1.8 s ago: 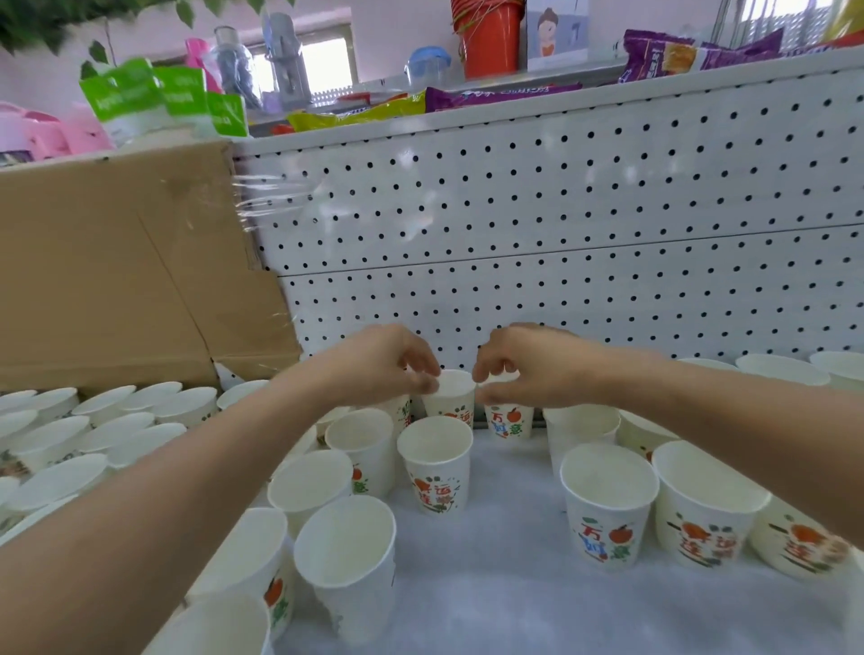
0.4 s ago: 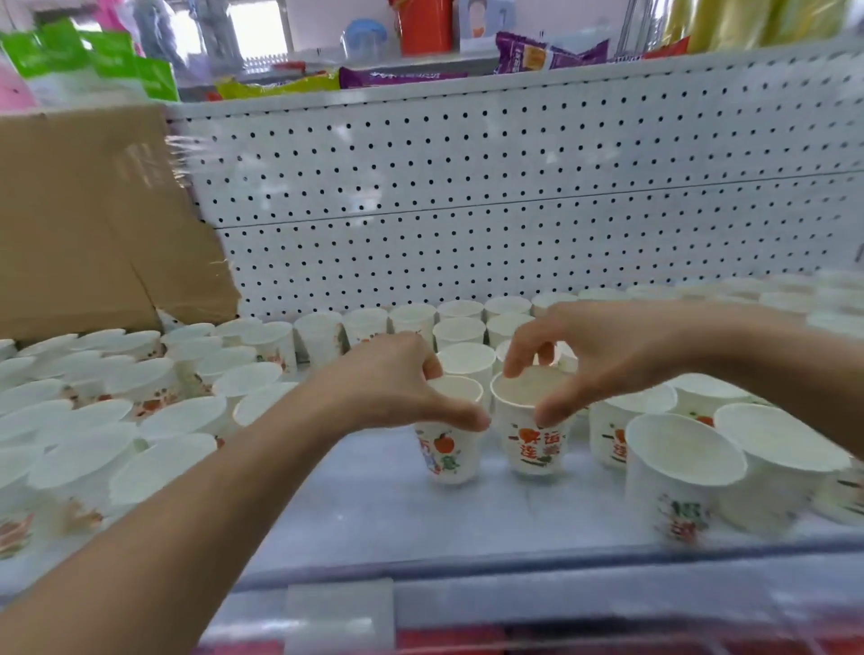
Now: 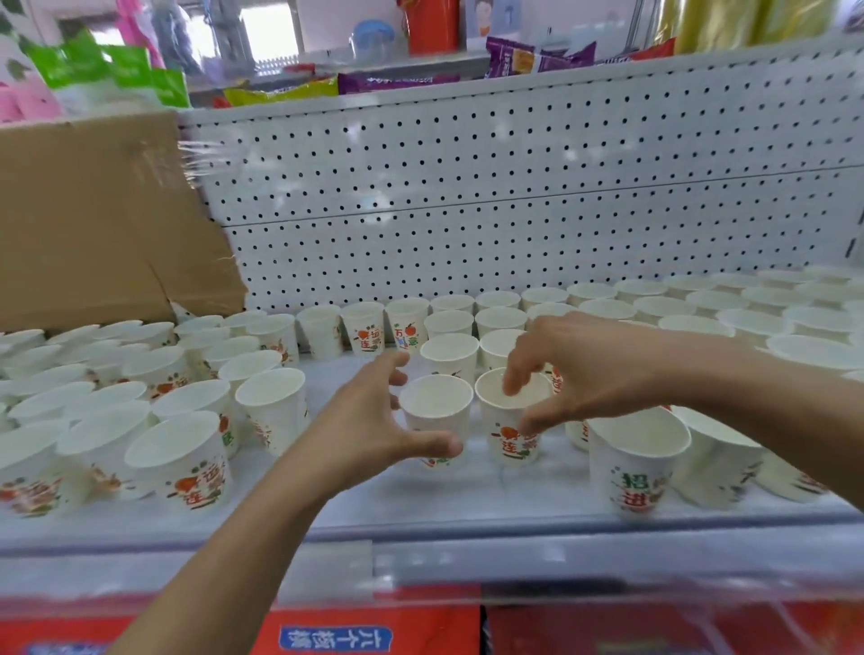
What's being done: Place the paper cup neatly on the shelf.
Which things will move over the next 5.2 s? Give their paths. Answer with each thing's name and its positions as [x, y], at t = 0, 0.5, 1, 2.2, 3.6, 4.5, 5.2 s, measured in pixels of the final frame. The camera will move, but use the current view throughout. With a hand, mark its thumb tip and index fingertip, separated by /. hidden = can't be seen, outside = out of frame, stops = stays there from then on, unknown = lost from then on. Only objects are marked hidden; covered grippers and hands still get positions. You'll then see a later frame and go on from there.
white printed paper cup: [436, 416] [450, 408] [450, 406] hidden [442, 397] stops
white printed paper cup: [513, 415] [519, 403] [519, 404] hidden [516, 385] stops
white printed paper cup: [182, 462] [182, 462] [182, 462] [226, 463] [457, 447] [459, 454] [471, 448]
white printed paper cup: [274, 408] [274, 408] [274, 408] [318, 418] [535, 451] [533, 447] [557, 440]
left hand: [472, 451]/[416, 352] [481, 423]/[424, 351] [478, 422]/[403, 343] [244, 474]/[202, 405] [487, 479]/[438, 399] [461, 456]/[471, 455] [317, 405]/[333, 375]
right hand: [509, 431]/[498, 392] [518, 399]/[519, 398] [485, 393]/[475, 371] [274, 420]/[287, 354] [530, 444]/[532, 444] [531, 447]/[548, 458] [424, 364]/[415, 349]

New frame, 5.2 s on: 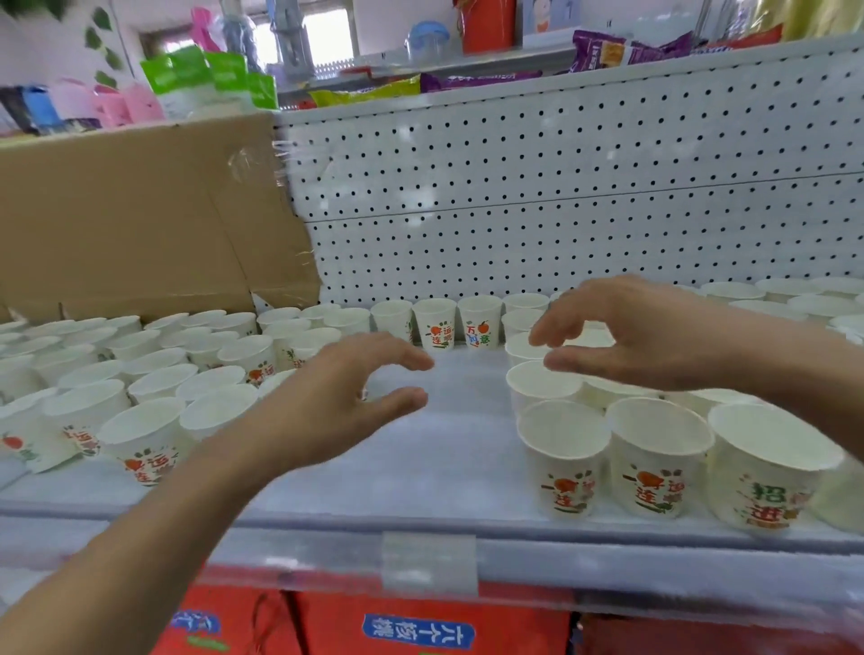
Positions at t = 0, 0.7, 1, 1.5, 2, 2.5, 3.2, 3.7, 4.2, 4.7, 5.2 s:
white printed paper cup: [393, 320] [385, 329] [386, 323] [387, 321] [375, 309] stops
white printed paper cup: hidden [347, 333] [347, 333] [347, 333] [347, 333] [354, 337] [424, 341] [418, 328] stops
white printed paper cup: [315, 346] [315, 346] [315, 346] [315, 346] [315, 346] [415, 318] [458, 334] [448, 321] stops
white printed paper cup: hidden [292, 339] [292, 339] [292, 339] [292, 339] [292, 339] [292, 339] [292, 339] [299, 361] [366, 347] [375, 344]
white printed paper cup: [296, 404] [296, 404] [296, 404] [296, 404] [296, 404] [296, 404] [296, 404] [296, 404] [315, 402] [413, 379] [424, 381]
left hand: [428, 395]/[441, 367] [406, 312]/[391, 307] [379, 313]/[387, 313] [389, 318]/[395, 313] [353, 321]/[348, 325] [353, 322]/[358, 323] [415, 333]/[424, 333] [362, 306]/[373, 298] [301, 357]/[308, 357] [367, 331]/[375, 331] [382, 336]/[385, 332]
right hand: [538, 359]/[524, 345] [440, 301]/[439, 300] [431, 314]/[431, 310] [430, 316]/[433, 316] [365, 333]/[342, 336] [426, 311]/[426, 314] [462, 336]/[464, 333] [413, 328]/[410, 319] [317, 394]/[312, 394] [406, 383]/[409, 378] [422, 377]/[426, 374]

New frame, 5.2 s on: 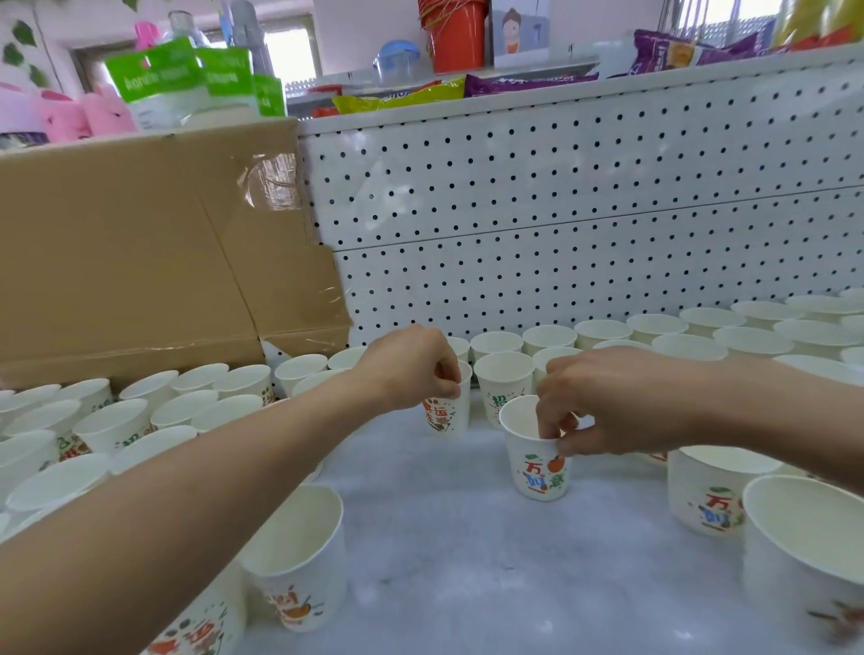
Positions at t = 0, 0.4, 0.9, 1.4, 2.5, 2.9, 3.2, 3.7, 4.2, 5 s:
white printed paper cup: [536, 447] [532, 448] [531, 475] [509, 494] [601, 470] [591, 448] [592, 447] [599, 433] [618, 473] [618, 473]
white printed paper cup: [297, 556] [297, 556] [297, 556] [346, 546] [504, 443] [507, 434] [510, 439] [520, 436] [524, 446] [524, 446]
white printed paper cup: [198, 619] [198, 619] [198, 619] [198, 619] [198, 619] [198, 619] [198, 619] [198, 619] [198, 619] [153, 641]
white printed paper cup: hidden hidden hidden hidden [272, 498] [272, 498] [272, 498] [272, 498] [272, 498] [290, 505]
left hand: [456, 388]/[457, 382] [448, 391]/[459, 383] [381, 463]/[371, 432] [316, 598]/[363, 470] [530, 500]/[495, 385] [549, 444]/[493, 362] [532, 449]/[503, 366] [547, 438]/[507, 371] [476, 462]/[436, 393] [260, 593]/[166, 517]
right hand: [549, 447]/[545, 440] [541, 458]/[545, 451] [533, 480]/[539, 477] [499, 506]/[471, 418] [592, 484]/[547, 397] [578, 458]/[554, 383] [584, 444]/[557, 379] [578, 425]/[573, 366] [465, 428]/[455, 364] [239, 523]/[299, 416]

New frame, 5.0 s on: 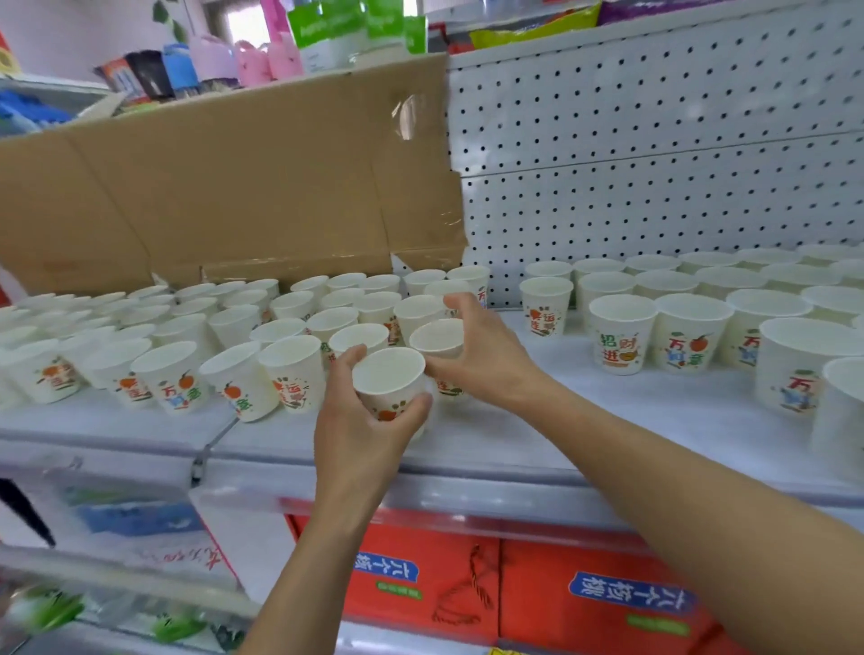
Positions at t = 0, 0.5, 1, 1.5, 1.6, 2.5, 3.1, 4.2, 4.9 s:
white printed paper cup: [389, 388] [551, 329] [554, 315] stops
white printed paper cup: [440, 354] [644, 378] [644, 372] [654, 380] [676, 386] [717, 373] [718, 363] stops
white printed paper cup: [420, 315] [420, 315] [420, 315] [483, 353] [543, 366] [624, 372] [631, 371] stops
white printed paper cup: [293, 373] [293, 373] [293, 373] [293, 373] [293, 373] [293, 373] [293, 373] [329, 373] [539, 362]
white printed paper cup: [356, 342] [356, 342] [356, 342] [356, 342] [356, 342] [356, 342] [356, 342] [372, 372] [704, 318]
left hand: [433, 392]/[371, 340] [582, 339]/[537, 286] [578, 332]/[522, 270] [480, 328]/[495, 316] [541, 354]/[559, 345] [671, 381]/[614, 312] [651, 370]/[591, 298] [354, 374]/[318, 323] [563, 371]/[531, 307]
right hand: [412, 355]/[446, 295] [610, 384]/[636, 317] [614, 375]/[637, 303] [620, 370]/[624, 303] [640, 375]/[637, 305] [688, 367]/[693, 319] [655, 318]/[646, 274] [357, 379]/[382, 317] [677, 334]/[709, 237]

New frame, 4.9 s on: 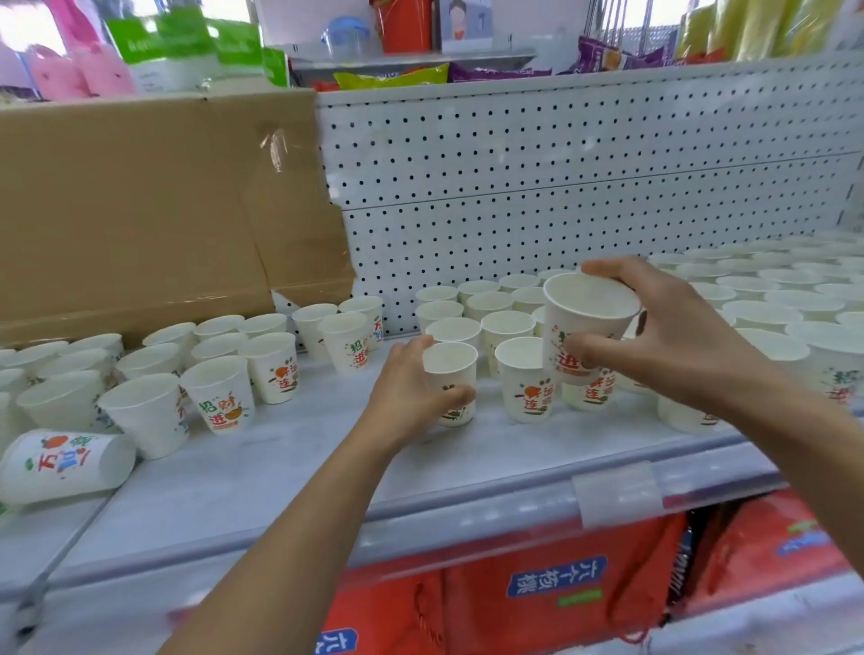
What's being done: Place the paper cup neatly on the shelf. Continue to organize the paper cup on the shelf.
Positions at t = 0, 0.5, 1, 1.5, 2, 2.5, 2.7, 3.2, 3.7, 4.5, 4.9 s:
white printed paper cup: [587, 325] [616, 376] [620, 394] [637, 401] [633, 400] [642, 398] [627, 395] stops
white printed paper cup: [220, 393] [220, 393] [220, 393] [220, 393] [220, 393] [220, 393] [220, 393] [220, 393] [224, 388] [471, 426] [479, 425]
white printed paper cup: [271, 366] [271, 366] [271, 366] [271, 366] [271, 366] [271, 366] [271, 366] [271, 366] [295, 361] [546, 415] [555, 417]
left hand: [474, 388]/[433, 332] [491, 390]/[433, 333] [524, 381]/[507, 338] [539, 382]/[537, 357] [549, 372]/[546, 349] [549, 379]/[542, 339] [493, 398]/[477, 339] [201, 393]/[207, 351] [213, 411]/[223, 383] [485, 424]/[489, 413] [497, 422]/[500, 413]
right hand: [570, 341]/[576, 260] [602, 395]/[596, 310] [613, 430]/[610, 401] [638, 406]/[635, 406] [643, 400]/[636, 406] [639, 409]/[612, 373] [571, 385]/[538, 349] [277, 362]/[256, 330] [306, 349]/[301, 352] [561, 418]/[562, 421] [568, 417]/[562, 423]

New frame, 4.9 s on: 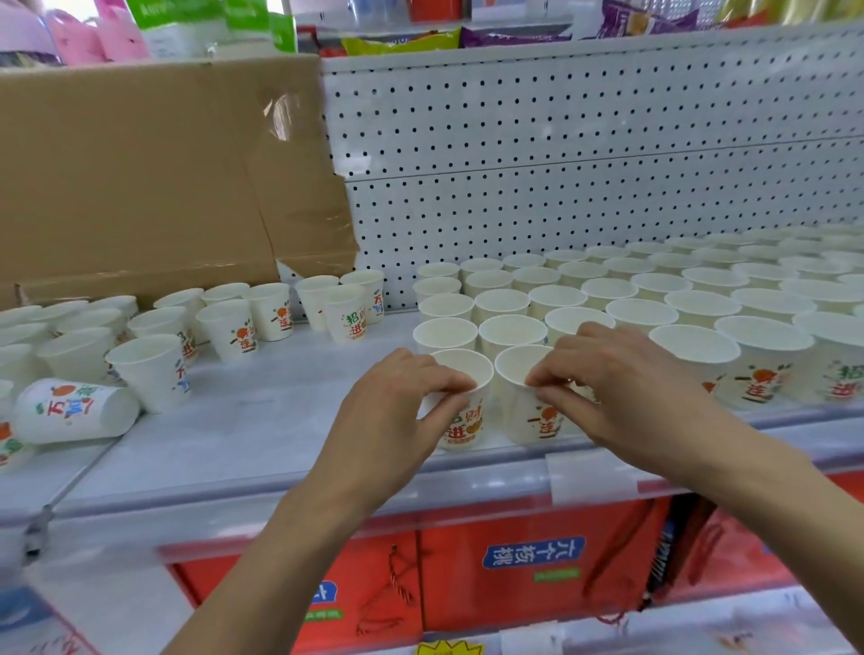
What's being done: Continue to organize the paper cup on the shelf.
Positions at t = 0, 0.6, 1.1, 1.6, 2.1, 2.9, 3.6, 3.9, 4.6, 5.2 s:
white printed paper cup: [458, 398] [462, 396] [473, 385] stops
white printed paper cup: [529, 393] [529, 389] [547, 386] stops
white printed paper cup: [344, 312] [344, 312] [344, 312] [317, 342] [300, 367] [300, 367] [300, 367] [299, 366] [391, 323] [396, 318]
white printed paper cup: [365, 293] [365, 293] [365, 293] [365, 293] [362, 291] [374, 278] [343, 260] stops
white printed paper cup: [316, 300] [316, 300] [316, 300] [316, 300] [311, 294] [332, 284] [320, 270] stops
white printed paper cup: [270, 309] [270, 309] [270, 309] [270, 309] [270, 309] [270, 309] [270, 309] [268, 307] [313, 316] [331, 313]
left hand: [470, 395]/[474, 386] [478, 394]/[481, 379] [355, 330]/[360, 307] [312, 347]/[326, 341] [329, 275]/[291, 286] [355, 287]/[334, 275] [292, 246]/[278, 246] [289, 298]/[266, 293] [325, 313]/[324, 277] [340, 308]/[329, 285]
right hand: [539, 393]/[535, 400] [544, 392]/[540, 397] [442, 292]/[434, 289] [376, 272]/[363, 264] [362, 282]/[370, 288] [370, 283]/[398, 264] [331, 271]/[343, 259] [252, 357]/[244, 318] [345, 301]/[367, 274] [360, 305]/[380, 278]

